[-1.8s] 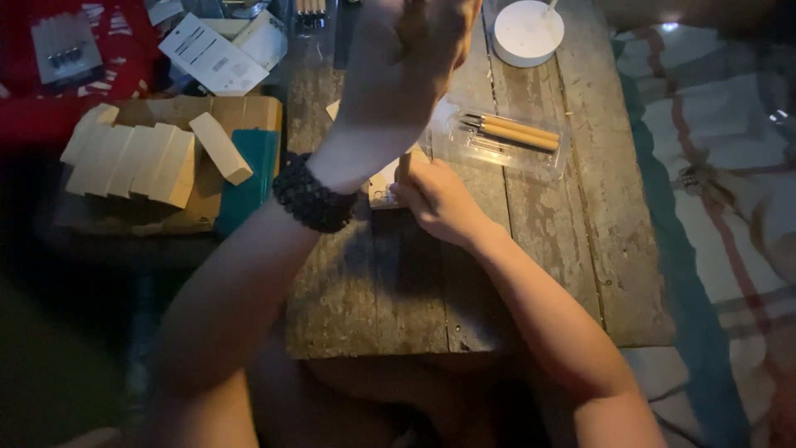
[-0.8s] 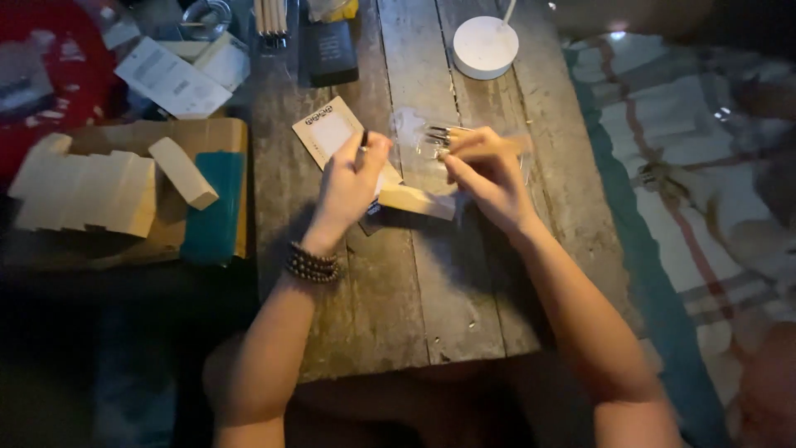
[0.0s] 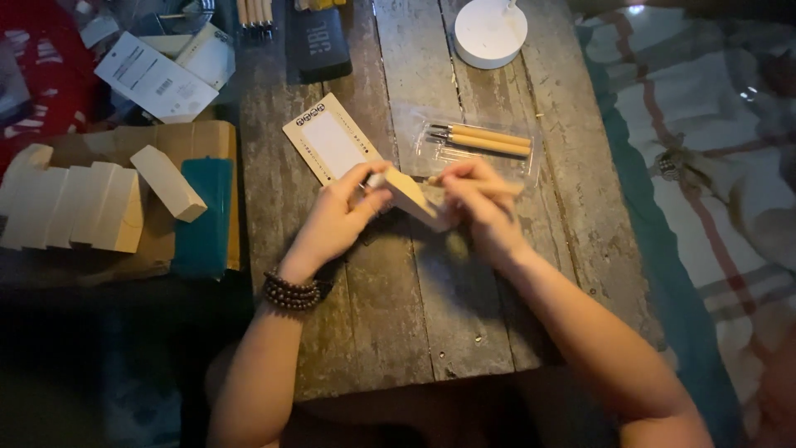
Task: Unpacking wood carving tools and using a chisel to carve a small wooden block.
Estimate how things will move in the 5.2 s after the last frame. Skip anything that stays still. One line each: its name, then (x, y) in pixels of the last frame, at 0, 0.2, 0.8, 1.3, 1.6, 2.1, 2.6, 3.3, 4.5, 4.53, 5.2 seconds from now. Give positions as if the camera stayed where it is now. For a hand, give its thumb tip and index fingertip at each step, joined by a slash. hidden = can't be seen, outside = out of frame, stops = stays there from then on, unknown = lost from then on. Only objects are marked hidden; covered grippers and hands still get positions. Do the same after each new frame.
small wooden block being carved: (414, 198) (393, 193) (411, 191) (415, 195) (411, 196) (409, 193) (395, 204) (393, 206) (439, 172) (439, 171) (449, 166)
wood-handled flat chisel: (479, 187) (436, 218) (485, 156) (500, 145) (488, 148) (510, 137) (492, 152) (428, 233) stops
wood-handled carving knife: (367, 187) (354, 179) (386, 201) (382, 208) (372, 207) (351, 197) (346, 192) (328, 177) (415, 197) (415, 197) (423, 199)
left hand: (385, 201)/(390, 169) (384, 183)/(380, 153) (411, 203)/(406, 179) (399, 209)/(406, 186) (387, 221)/(393, 178) (393, 206)/(391, 180) (378, 184)/(380, 165) (373, 170)/(368, 183) (416, 207)/(418, 188) (416, 206)/(418, 188) (422, 213)/(421, 204)
right hand: (446, 180)/(441, 178) (408, 216)/(404, 195) (469, 159)/(460, 159) (472, 157)/(472, 145) (468, 160)/(461, 152) (494, 137)/(491, 139) (466, 163)/(463, 155) (435, 212)/(412, 200) (430, 202)/(425, 185) (430, 202)/(424, 184) (424, 198)/(427, 176)

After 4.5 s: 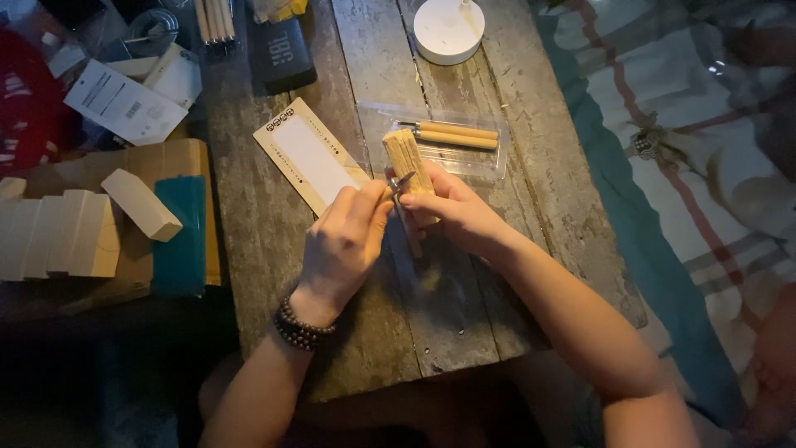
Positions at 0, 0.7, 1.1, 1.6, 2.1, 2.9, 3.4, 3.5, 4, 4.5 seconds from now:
small wooden block being carved: (408, 168) (419, 162) (417, 165) (422, 163) (422, 161) (428, 168) stops
wood-handled carving knife: (386, 195) (394, 197) (395, 195) (396, 194) (396, 196) (400, 193) stops
left hand: (387, 204)/(387, 187) (394, 211)/(393, 202) (390, 210)/(392, 200) (389, 208)/(391, 204) (389, 209)/(391, 201) (398, 208)/(399, 195) stops
right hand: (401, 199)/(395, 182) (396, 196)/(398, 174) (398, 189)/(404, 174) (399, 187)/(404, 172) (397, 197)/(402, 156) (407, 187)/(412, 160) (405, 185)/(408, 155) (408, 186)/(411, 154) (401, 187)/(407, 172) (405, 184)/(412, 178)

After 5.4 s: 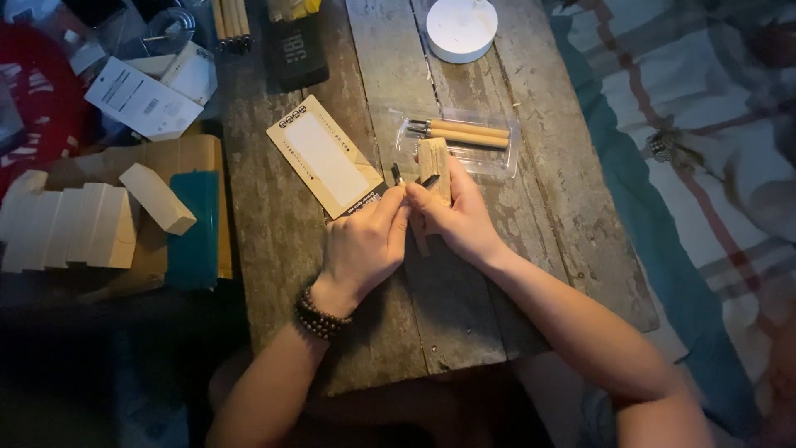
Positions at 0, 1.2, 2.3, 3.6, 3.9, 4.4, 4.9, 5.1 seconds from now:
right hand: (409, 193)/(413, 166) (416, 183)/(420, 183) (406, 198)/(410, 168) (405, 189)/(407, 178) (406, 188)/(409, 178) (404, 190)/(410, 179) (409, 190)/(414, 167) (411, 192)/(416, 178)

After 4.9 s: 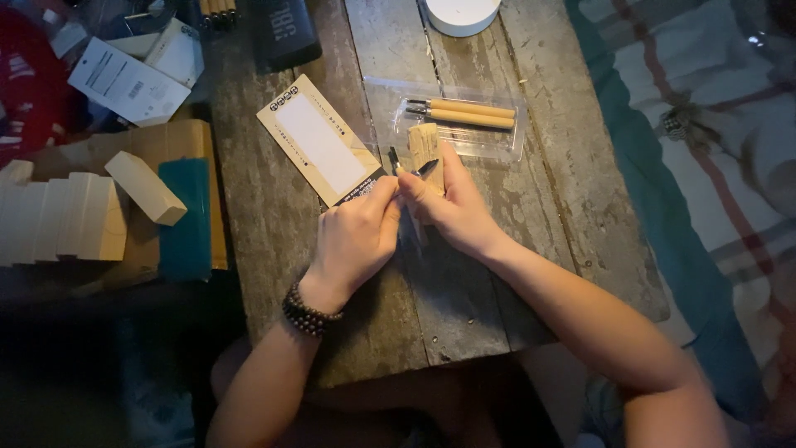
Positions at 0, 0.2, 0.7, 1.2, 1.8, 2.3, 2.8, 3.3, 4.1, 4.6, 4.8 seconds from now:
small wooden block being carved: (425, 159) (429, 160) (429, 162) (430, 165) (425, 168) (425, 170) (419, 175) (399, 178) (409, 186) (427, 169) (430, 168)
wood-handled carving knife: (405, 183) (408, 181) (408, 180) (410, 175) (404, 182) (402, 179) (391, 178) (365, 184) (385, 187) (395, 187) (396, 187)
left hand: (395, 201)/(397, 199) (399, 199)/(400, 194) (404, 195)/(404, 186) (403, 195)/(405, 185) (398, 199)/(396, 196) (402, 197)/(399, 198) (393, 188)/(386, 199) (398, 195)/(393, 190) (397, 194)/(399, 198) (398, 191)/(386, 206) (396, 192)/(385, 210)
right hand: (407, 176)/(412, 151) (409, 178)/(415, 163) (414, 171)/(424, 171) (407, 178)/(413, 171) (411, 174)/(411, 170) (418, 165)/(418, 177) (408, 179)/(406, 174) (406, 205)/(399, 150) (404, 204)/(400, 158) (420, 187)/(411, 160) (413, 197)/(403, 160)

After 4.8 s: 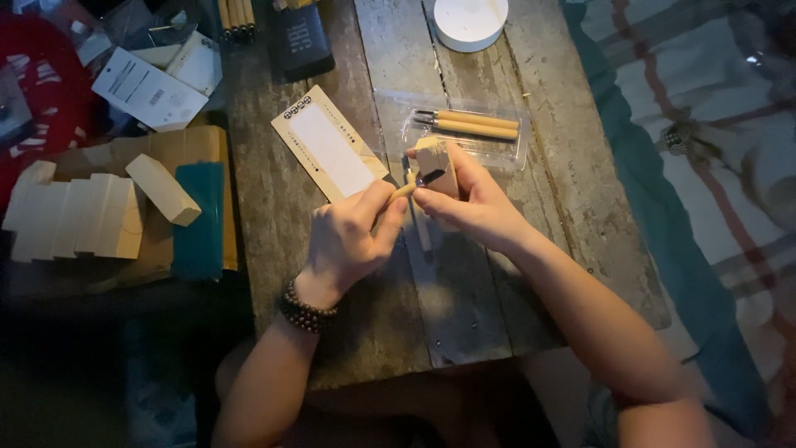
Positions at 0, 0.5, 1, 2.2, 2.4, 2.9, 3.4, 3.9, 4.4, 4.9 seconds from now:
right hand: (420, 200)/(411, 165) (422, 178)/(417, 159) (415, 186)/(408, 167) (415, 181)/(414, 159) (413, 184)/(412, 150) (414, 191)/(414, 166) (408, 185)/(409, 167) (415, 185)/(422, 200) (411, 186)/(414, 169) (414, 181)/(424, 195)

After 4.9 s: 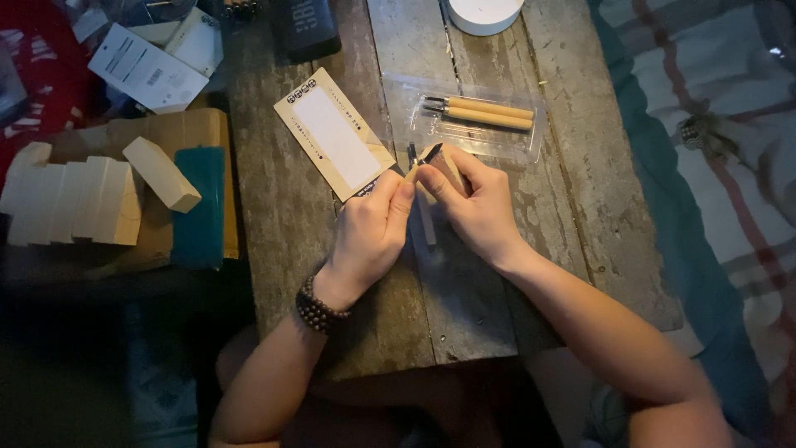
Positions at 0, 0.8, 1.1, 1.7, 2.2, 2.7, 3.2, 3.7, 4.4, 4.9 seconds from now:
small wooden block being carved: (446, 171) (436, 175) (423, 186) (410, 170) (453, 137) (449, 130) (459, 132) (462, 135) (463, 137) (460, 145)
wood-handled carving knife: (410, 175) (390, 170) (391, 195) (357, 153) (406, 178) (416, 180) (419, 188) stops
left hand: (407, 183)/(403, 206) (389, 181)/(409, 179) (428, 208)/(412, 169) (364, 167)/(379, 131) (404, 183)/(416, 176) (413, 191)/(419, 186) (413, 197)/(420, 203) (413, 196)/(423, 204) (413, 197)/(426, 209) (411, 197)/(425, 210)
right hand: (423, 171)/(432, 186) (422, 175)/(431, 137) (421, 194)/(419, 150) (407, 221)/(398, 184) (429, 176)/(444, 145) (433, 177)/(441, 127) (428, 170)/(447, 131) (428, 174)/(443, 135) (426, 171)/(445, 135) (437, 173)/(450, 148)

